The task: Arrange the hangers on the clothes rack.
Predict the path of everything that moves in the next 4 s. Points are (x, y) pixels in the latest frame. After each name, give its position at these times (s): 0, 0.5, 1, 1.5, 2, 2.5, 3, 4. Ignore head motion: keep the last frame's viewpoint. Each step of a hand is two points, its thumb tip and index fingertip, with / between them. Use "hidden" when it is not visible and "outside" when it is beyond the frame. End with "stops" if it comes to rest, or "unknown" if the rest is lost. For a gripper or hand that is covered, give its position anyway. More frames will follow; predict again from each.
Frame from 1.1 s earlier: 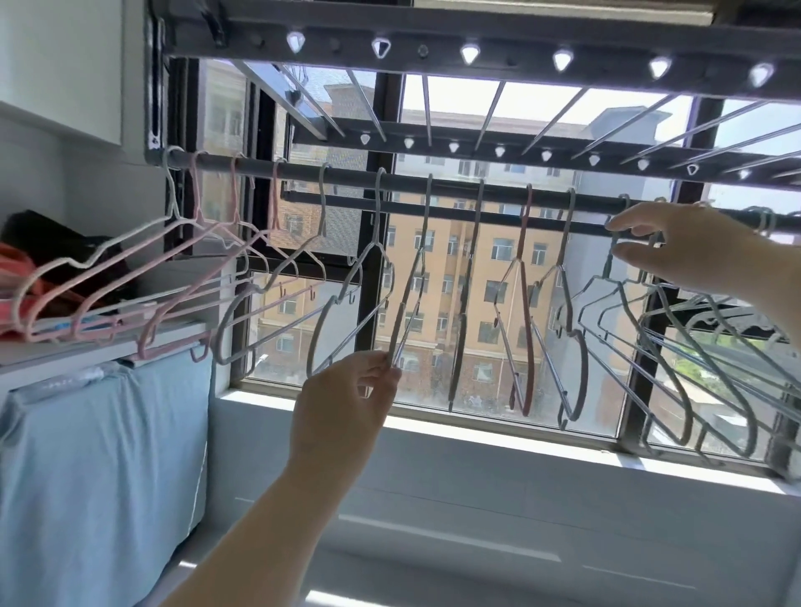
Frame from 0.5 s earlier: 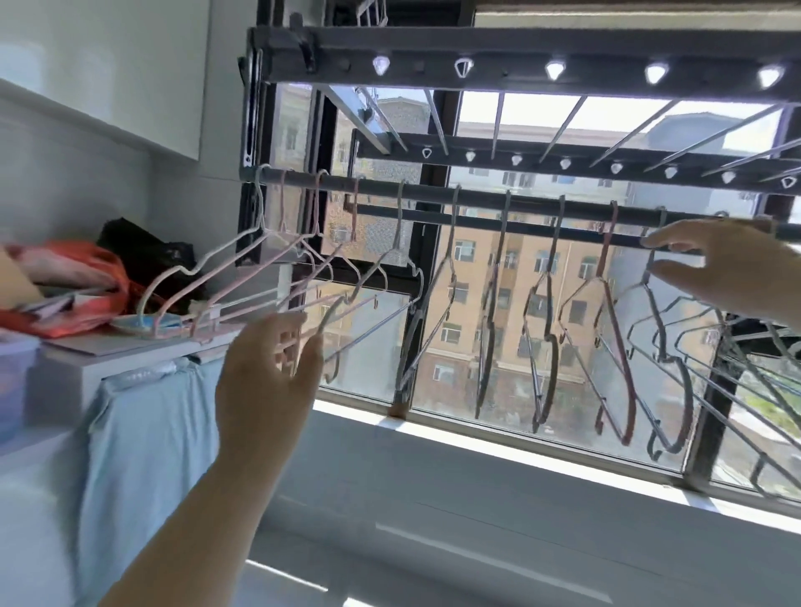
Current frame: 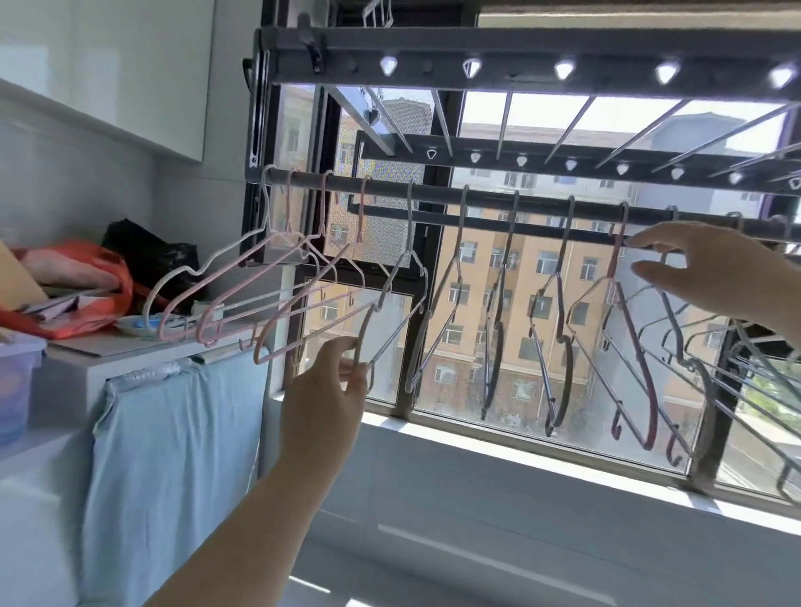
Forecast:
gray wire hanger: (394, 309) (400, 305) (381, 309) (371, 309) (362, 305) (362, 305) hidden hidden
left hand: (361, 359)/(355, 339) (390, 359)/(386, 340) (337, 351)/(334, 335) (315, 340)/(313, 327) (405, 344)/(423, 338) (776, 428)/outside outside outside
right hand: (627, 267)/(615, 241) (632, 272)/(620, 245) (625, 278)/(616, 256) (627, 281)/(618, 256) (725, 288)/(701, 275) outside outside outside

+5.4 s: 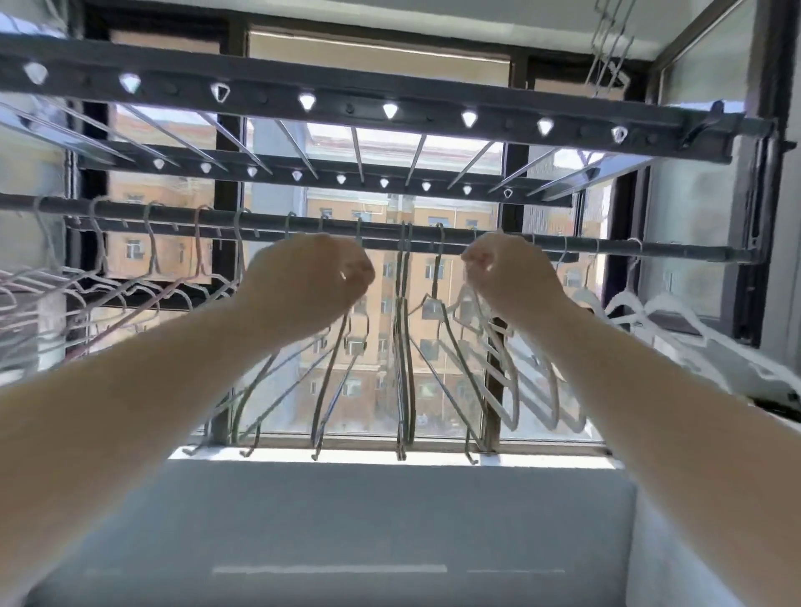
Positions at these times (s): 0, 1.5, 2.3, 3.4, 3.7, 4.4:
dark green wire hanger: (400, 357) (388, 377) (393, 380) (402, 366) stops
dark green wire hanger: (409, 357) (427, 377) (437, 381) (402, 358) stops
left hand: (374, 261)/(377, 268) (395, 241)/(395, 224) (407, 239)/(403, 212) (439, 438)/(405, 422) (416, 426)/(401, 426) (417, 428)/(401, 426)
right hand: (470, 258)/(458, 257) (405, 235)/(399, 215) (429, 228)/(430, 206) (665, 477)/(638, 463) (689, 492)/(661, 478) (681, 488)/(653, 474)

